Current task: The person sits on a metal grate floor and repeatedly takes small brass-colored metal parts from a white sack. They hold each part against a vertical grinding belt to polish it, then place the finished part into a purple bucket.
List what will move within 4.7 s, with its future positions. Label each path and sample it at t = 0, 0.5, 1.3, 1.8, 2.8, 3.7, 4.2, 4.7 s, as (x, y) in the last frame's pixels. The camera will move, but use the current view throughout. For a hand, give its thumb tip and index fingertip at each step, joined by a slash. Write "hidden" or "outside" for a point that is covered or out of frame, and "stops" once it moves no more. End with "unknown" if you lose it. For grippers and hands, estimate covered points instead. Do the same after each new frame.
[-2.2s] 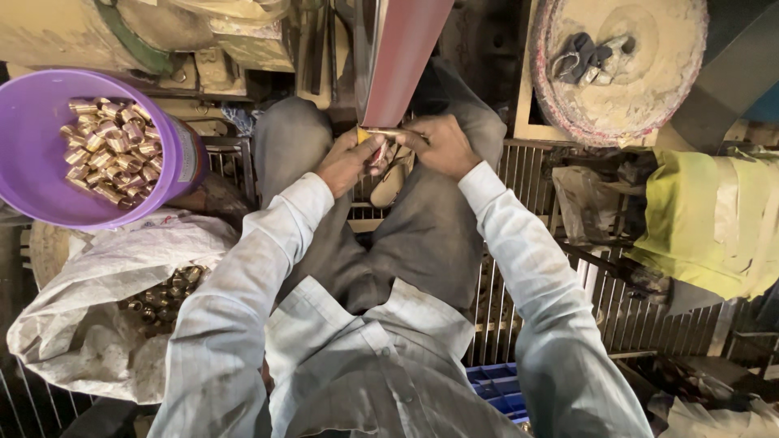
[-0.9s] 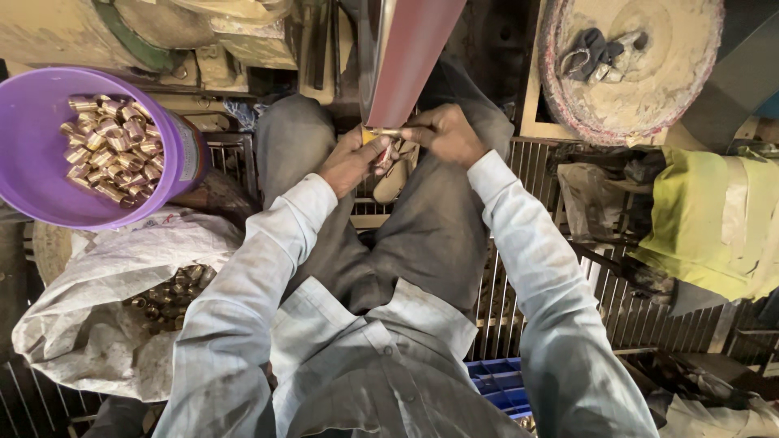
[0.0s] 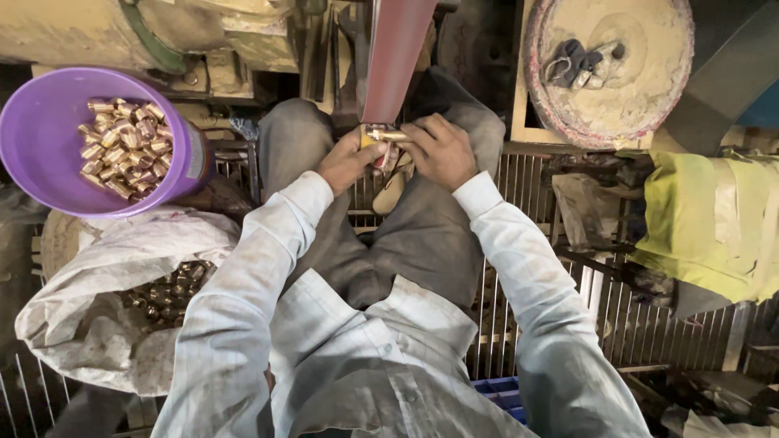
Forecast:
brass holder rod: (400, 136) (399, 132) (396, 133) (401, 165) (398, 133) (401, 132) (400, 134) (407, 142)
small brass fitting: (379, 135) (375, 129) (376, 132) (377, 163) (375, 130) (374, 130) (373, 132) (379, 139)
left hand: (385, 145)/(394, 140) (383, 137)/(391, 141) (383, 137)/(391, 138) (381, 178)/(385, 149) (386, 142)/(385, 154) (385, 139)/(388, 149) (383, 140)/(386, 145) (386, 154)/(391, 146)
right hand: (404, 143)/(404, 127) (397, 138)/(402, 126) (395, 130)/(396, 127) (406, 172)/(406, 160) (405, 141)/(403, 126) (398, 130)/(397, 125) (404, 124)/(406, 139) (409, 151)/(406, 134)

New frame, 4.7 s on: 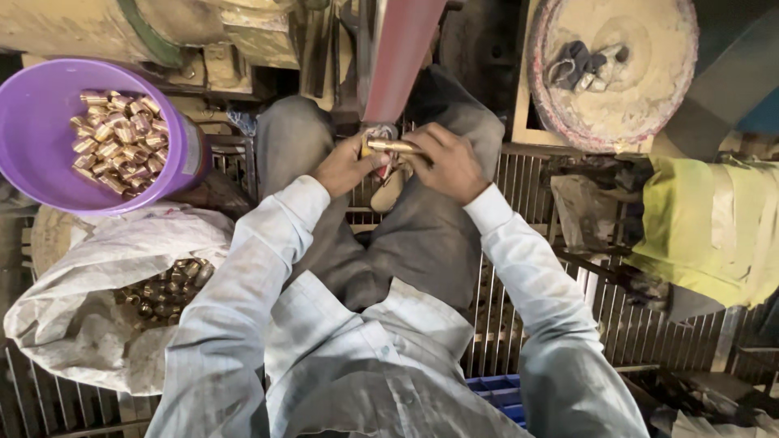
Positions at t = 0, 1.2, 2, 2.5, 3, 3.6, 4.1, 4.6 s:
brass holder rod: (407, 147) (403, 132) (410, 225) (396, 134) (402, 130) (382, 209) (355, 234) (356, 232)
folded rag pad: (381, 153) (378, 152) (385, 211) (377, 152) (379, 151) (353, 201) (118, 157) hidden
small brass fitting: (379, 144) (373, 130) (383, 222) (371, 131) (374, 129) (357, 202) hidden hidden
left hand: (386, 158)/(390, 150) (383, 138)/(388, 147) (385, 231)/(384, 203) (382, 142)/(396, 139) (383, 137)/(391, 143) (362, 204)/(363, 189) (136, 162)/(119, 157) (93, 214)/(110, 222)
right hand: (408, 156)/(406, 138) (397, 119)/(401, 143) (408, 230)/(419, 211) (395, 139)/(399, 125) (396, 134)/(396, 124) (378, 216)/(383, 218) (367, 236)/(373, 245) (369, 235)/(365, 242)

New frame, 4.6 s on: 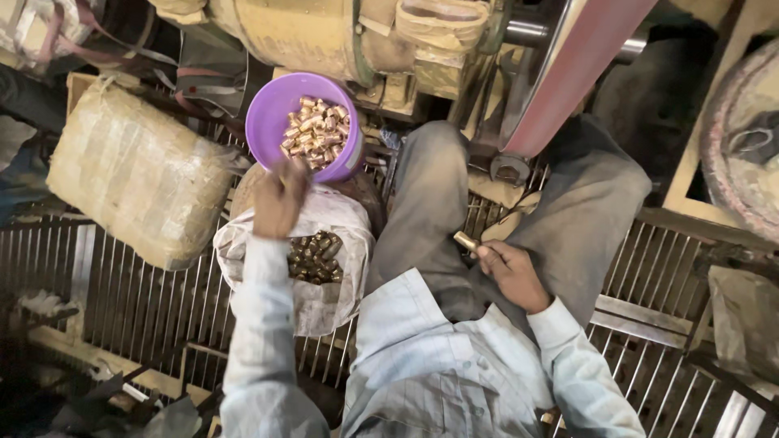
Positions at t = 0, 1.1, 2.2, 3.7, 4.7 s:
brass holder rod: (469, 243) (472, 242) (515, 280) (518, 264) (488, 259)
folded rag pad: hidden hidden (460, 255) (447, 227) (479, 236)
small brass fitting: hidden hidden (485, 280) (497, 251) (476, 251)
left hand: (296, 168)/(300, 179) (331, 251)/(317, 242) (475, 282)/(482, 266) (462, 231)/(462, 226) (474, 228)/(478, 238)
right hand: (480, 249)/(474, 257) (477, 252)/(476, 251) (487, 288)/(491, 274) (509, 269)/(524, 253) (479, 264)/(478, 267)

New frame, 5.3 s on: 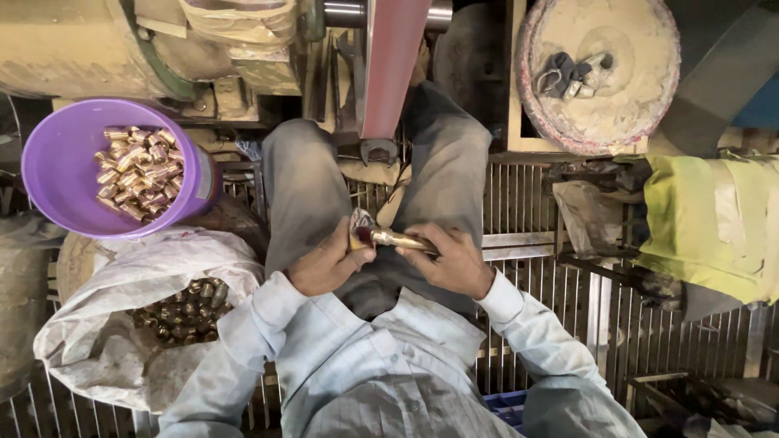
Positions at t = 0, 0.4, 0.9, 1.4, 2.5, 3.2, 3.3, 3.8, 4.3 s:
brass holder rod: (411, 242) (400, 206) (397, 146) (393, 141) (395, 140) (405, 184) (400, 171) (392, 141) (392, 139)
folded rag pad: (360, 230) (375, 212) (378, 162) (378, 161) (381, 160) (383, 181) (379, 170) (381, 161) (380, 161)
small brass fitting: (382, 236) (378, 205) (377, 145) (374, 140) (375, 140) (385, 185) (380, 171) (373, 141) (371, 140)
left hand: (370, 251)/(365, 230) (379, 218)/(388, 210) (379, 153)/(389, 160) (378, 148)/(387, 155) (380, 145)/(389, 148) (385, 199)/(388, 170) (384, 186)/(385, 156) (383, 149)/(392, 156) (381, 148)/(392, 150)
right hand: (402, 254)/(409, 234) (405, 213)/(405, 196) (398, 152)/(401, 138) (396, 148)/(398, 138) (392, 143)/(392, 143) (415, 189)/(414, 172) (412, 178)/(411, 163) (405, 147)/(398, 130) (398, 145)/(395, 131)

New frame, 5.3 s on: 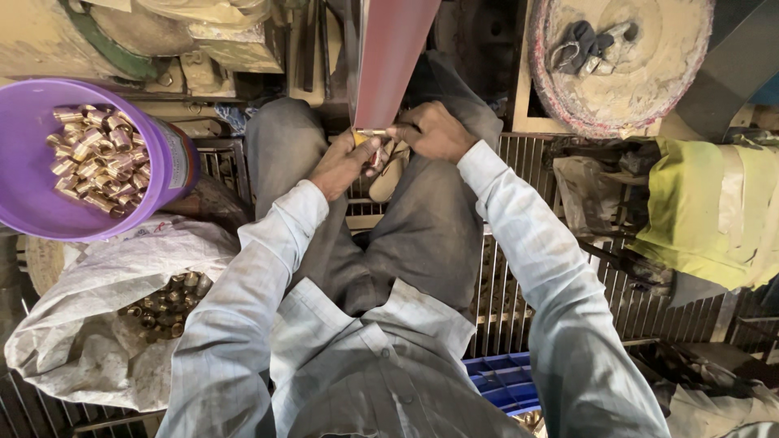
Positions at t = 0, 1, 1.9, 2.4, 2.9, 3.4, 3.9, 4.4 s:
brass holder rod: (392, 133) (413, 220) (390, 137) (396, 137) (401, 138) (391, 250) (360, 297) (344, 274)
folded rag pad: (377, 155) (385, 207) (376, 160) (376, 158) (377, 158) (356, 223) (328, 263) (225, 227)
small brass fitting: (370, 133) (388, 219) (368, 135) (367, 135) (368, 136) (360, 238) (329, 280) hidden
left hand: (377, 140)/(387, 138) (384, 227)/(385, 194) (380, 144)/(394, 146) (378, 142)/(385, 145) (376, 144)/(384, 149) (364, 259)/(367, 210) (325, 275)/(336, 258) (219, 223)/(237, 223)
right hand: (391, 131)/(392, 123) (429, 214)/(418, 204) (405, 143)/(397, 124) (392, 137)/(391, 128) (391, 128)/(398, 148) (399, 241)/(388, 270) (365, 280)/(357, 317) (354, 288)/(363, 283)

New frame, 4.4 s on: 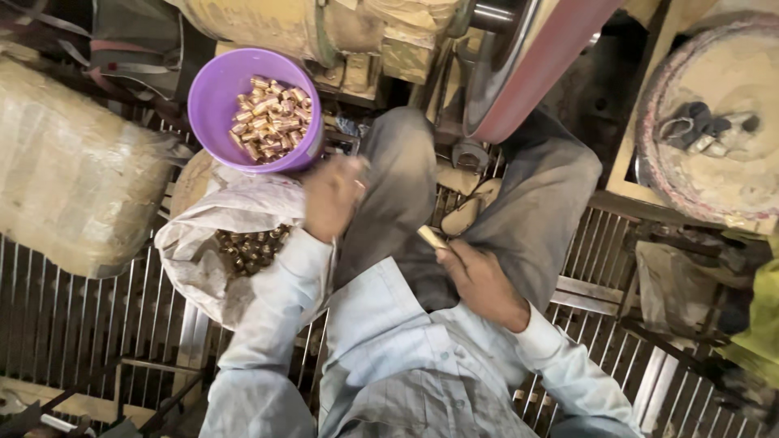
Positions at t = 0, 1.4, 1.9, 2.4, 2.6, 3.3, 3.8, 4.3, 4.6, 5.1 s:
brass holder rod: (435, 240) (438, 252) (436, 254) (434, 258) (423, 264) (464, 266) (468, 264) (458, 270) (455, 273) (488, 255)
folded rag pad: (355, 170) hidden hidden (297, 241) (324, 251) (408, 247) (414, 236) (442, 247) (449, 254) (433, 233)
small brass fitting: hidden hidden hidden hidden (348, 250) (436, 251) (441, 246) (446, 263) (452, 254) (461, 239)
left hand: (355, 162)/(363, 173) (297, 244)/(291, 229) (278, 249)/(273, 229) (309, 256)/(296, 243) (342, 255)/(343, 242) (429, 256)/(432, 243) (427, 244)/(436, 227) (448, 247)/(448, 248) (451, 253)/(448, 253) (429, 220)/(437, 224)
right hand: (442, 251)/(447, 255) (442, 264)/(437, 267) (441, 267)/(438, 269) (437, 271)/(439, 257) (426, 278)/(431, 257) (456, 274)/(459, 255) (455, 269)/(459, 251) (451, 281)/(462, 263) (457, 283)/(452, 294) (479, 265)/(488, 246)

